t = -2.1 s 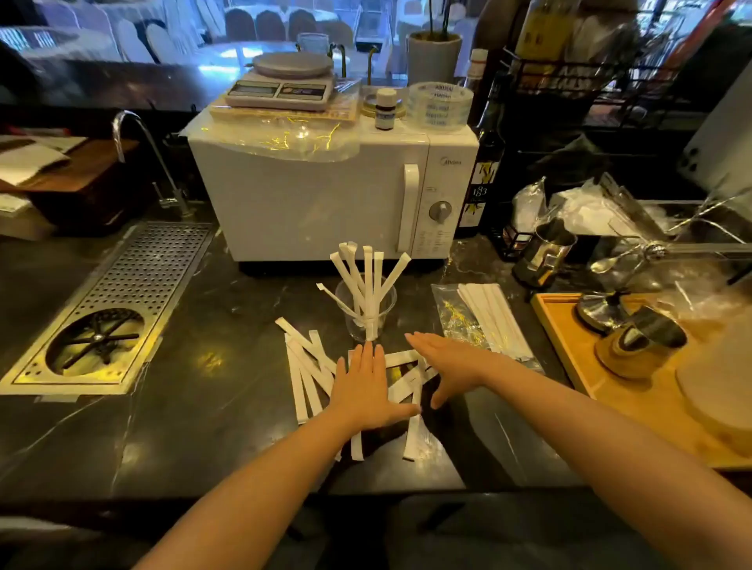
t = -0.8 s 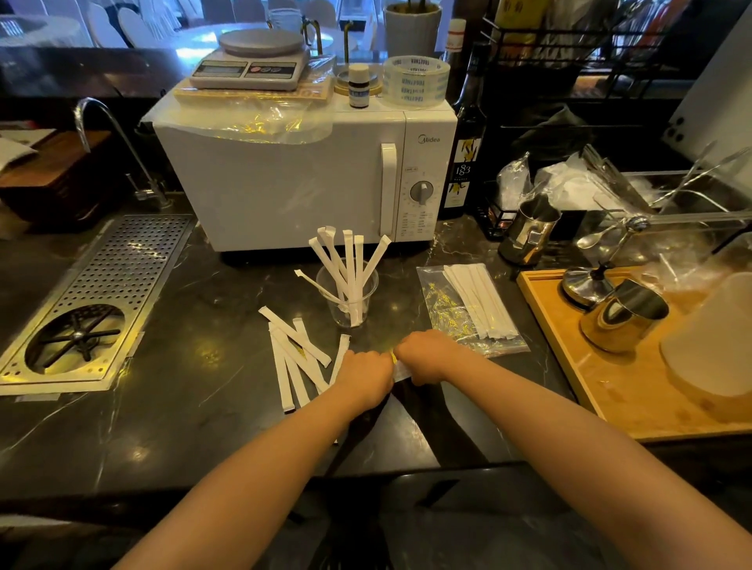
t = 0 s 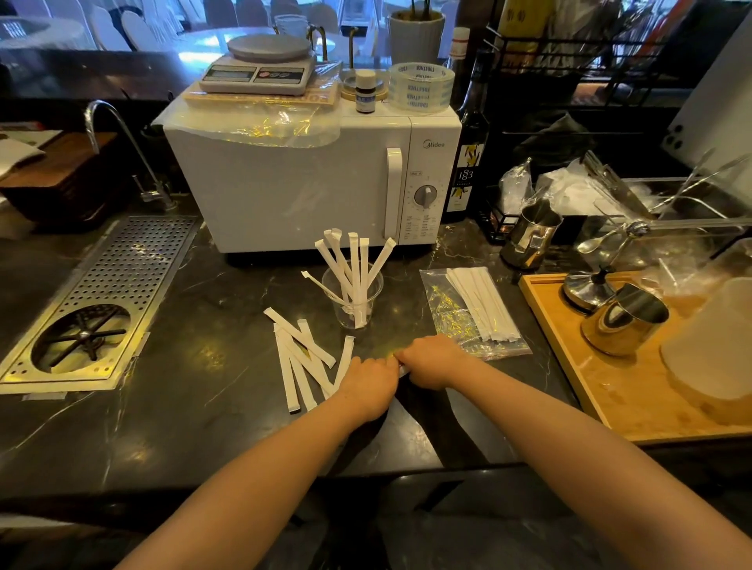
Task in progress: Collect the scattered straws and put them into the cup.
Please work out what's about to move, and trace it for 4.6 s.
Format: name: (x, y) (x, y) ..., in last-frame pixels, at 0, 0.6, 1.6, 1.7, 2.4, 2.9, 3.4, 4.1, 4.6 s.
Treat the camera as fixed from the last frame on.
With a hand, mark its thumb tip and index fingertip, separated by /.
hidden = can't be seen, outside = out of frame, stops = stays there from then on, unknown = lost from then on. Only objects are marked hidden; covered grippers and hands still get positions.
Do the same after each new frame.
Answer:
bunch of paper-wrapped straws: (399, 368) (376, 305) (240, 346) (238, 348) (230, 348) (233, 350) (229, 349) (230, 327) (222, 295)
bunch of paper-wrapped straws: (304, 361) (304, 361) (304, 361) (304, 361) (295, 367) (314, 367) (307, 347) (298, 322) (251, 266)
left hand: (389, 373)/(390, 366) (375, 344)/(391, 346) (257, 329)/(274, 345) (257, 329)/(277, 347) (252, 336)/(258, 360) (253, 337)/(256, 359) (252, 338)/(252, 361) (253, 317)/(255, 340) (268, 304)/(259, 289)
right hand: (412, 366)/(410, 362) (376, 351)/(382, 337) (303, 352)/(332, 316) (306, 360)/(339, 320) (274, 369)/(325, 330) (301, 368)/(325, 339) (317, 357)/(319, 349) (298, 328)/(300, 327) (244, 293)/(233, 279)

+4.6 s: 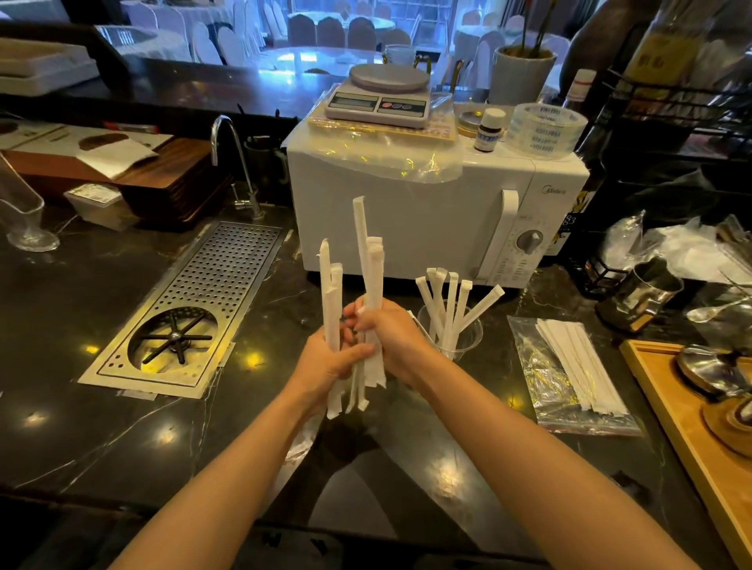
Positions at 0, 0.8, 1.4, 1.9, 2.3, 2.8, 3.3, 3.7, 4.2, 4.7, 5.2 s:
bunch of paper-wrapped straws: (333, 329) (340, 310) (352, 307) (352, 316) (364, 328) (358, 326) (398, 252) (475, 250) (461, 295) (451, 323) (441, 319)
bunch of paper-wrapped straws: (371, 306) (363, 293) (365, 291) (361, 306) (371, 326) (365, 324) (410, 252) (486, 250) (470, 295) (458, 323) (451, 320)
left hand: (372, 342)/(366, 325) (369, 324)/(378, 309) (384, 303)/(380, 292) (366, 327)/(373, 322) (373, 344)/(376, 328) (359, 348)/(370, 337) (414, 254)/(422, 254) (493, 244)/(502, 227) (473, 297)/(472, 294) (464, 294)/(460, 294) (438, 278)/(442, 268)
right hand: (352, 329)/(343, 313) (341, 303)/(333, 289) (330, 322)/(343, 281) (331, 328)/(333, 313) (337, 340)/(345, 320) (338, 327)/(332, 324) (382, 216)/(369, 223) (476, 196)/(460, 197) (461, 258)/(454, 253) (449, 269)/(446, 263) (455, 283)/(440, 264)

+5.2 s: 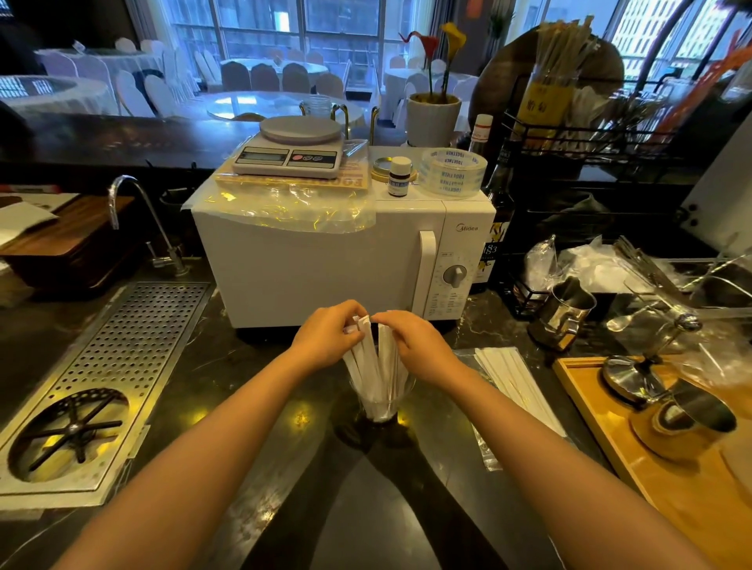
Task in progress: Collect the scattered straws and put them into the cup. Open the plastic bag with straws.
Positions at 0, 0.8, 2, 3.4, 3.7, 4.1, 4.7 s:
clear plastic zip bag: (508, 402) (508, 402) (508, 402) (503, 400) (515, 419) (508, 451) (507, 489)
bundle of white wrapped straws: (518, 389) (518, 389) (518, 389) (510, 393) (508, 426) (508, 470) (499, 505)
left hand: (364, 327)/(368, 316) (378, 331)/(372, 288) (540, 438)/(526, 386) (529, 433)/(515, 444) (545, 410)/(551, 423) (542, 373)/(543, 389) (535, 419)/(536, 416)
right hand: (381, 331)/(366, 312) (388, 336)/(390, 291) (553, 425)/(565, 382) (558, 417)/(556, 421) (550, 378)/(554, 381) (543, 337)/(548, 343) (501, 380)/(500, 406)

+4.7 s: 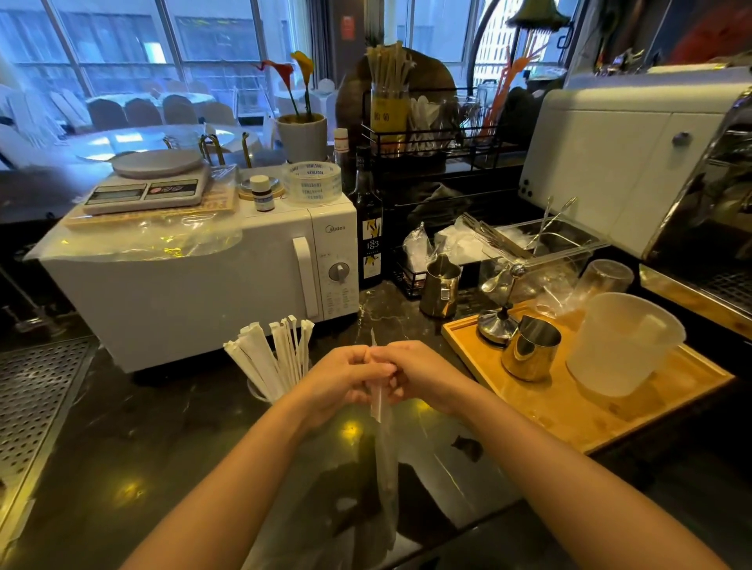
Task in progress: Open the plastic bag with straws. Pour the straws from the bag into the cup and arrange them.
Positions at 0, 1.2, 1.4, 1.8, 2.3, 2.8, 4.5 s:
clear plastic zip bag: (384, 435) (373, 424) (369, 415) (370, 414) (367, 410) (365, 400) (361, 439)
bundle of white wrapped straws: (387, 452) (378, 441) (370, 433) (370, 433) (369, 429) (363, 403) (377, 410)
left hand: (394, 370)/(396, 368) (368, 344)/(375, 366) (373, 343)/(381, 364) (375, 343)/(386, 368) (362, 348)/(363, 371) (330, 353)/(323, 362) (376, 352)/(371, 366)
right hand: (365, 347)/(365, 368) (364, 347)/(361, 359) (373, 348)/(374, 365) (371, 339)/(375, 365) (369, 350)/(371, 370) (402, 359)/(416, 367) (353, 387)/(342, 383)

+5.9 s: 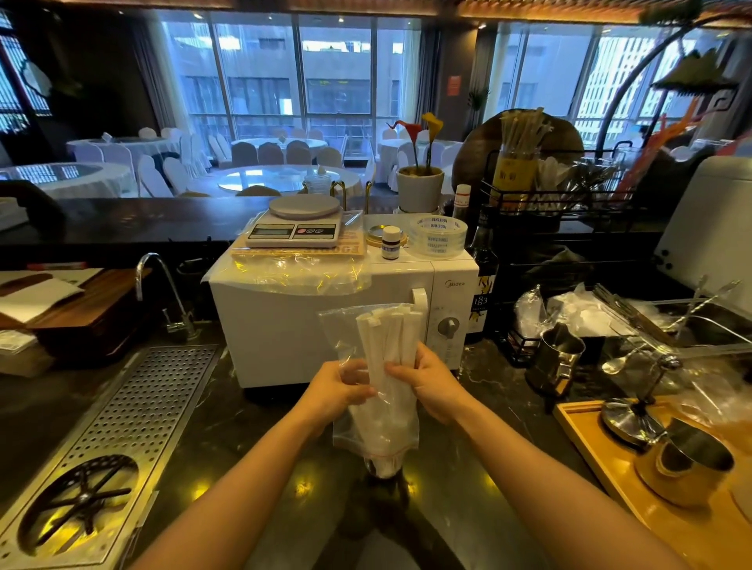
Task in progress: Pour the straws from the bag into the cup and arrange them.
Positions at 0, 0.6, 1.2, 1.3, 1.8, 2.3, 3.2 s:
clear plastic zip bag: (376, 378) (386, 373) (389, 304) (398, 295) (484, 287) (511, 389) (496, 456)
bundle of white wrapped straws: (389, 370) (388, 413) stops
left hand: (377, 388)/(387, 366) (377, 378)/(384, 363) (379, 310)/(389, 303) (386, 296)/(395, 289) (474, 282)/(483, 275) (486, 390)/(485, 404) (468, 466)/(471, 433)
right hand: (381, 362)/(381, 340) (390, 360)/(384, 345) (408, 299)/(398, 290) (419, 284)/(408, 277) (521, 297)/(501, 300) (557, 391)/(565, 415) (554, 521)/(545, 479)

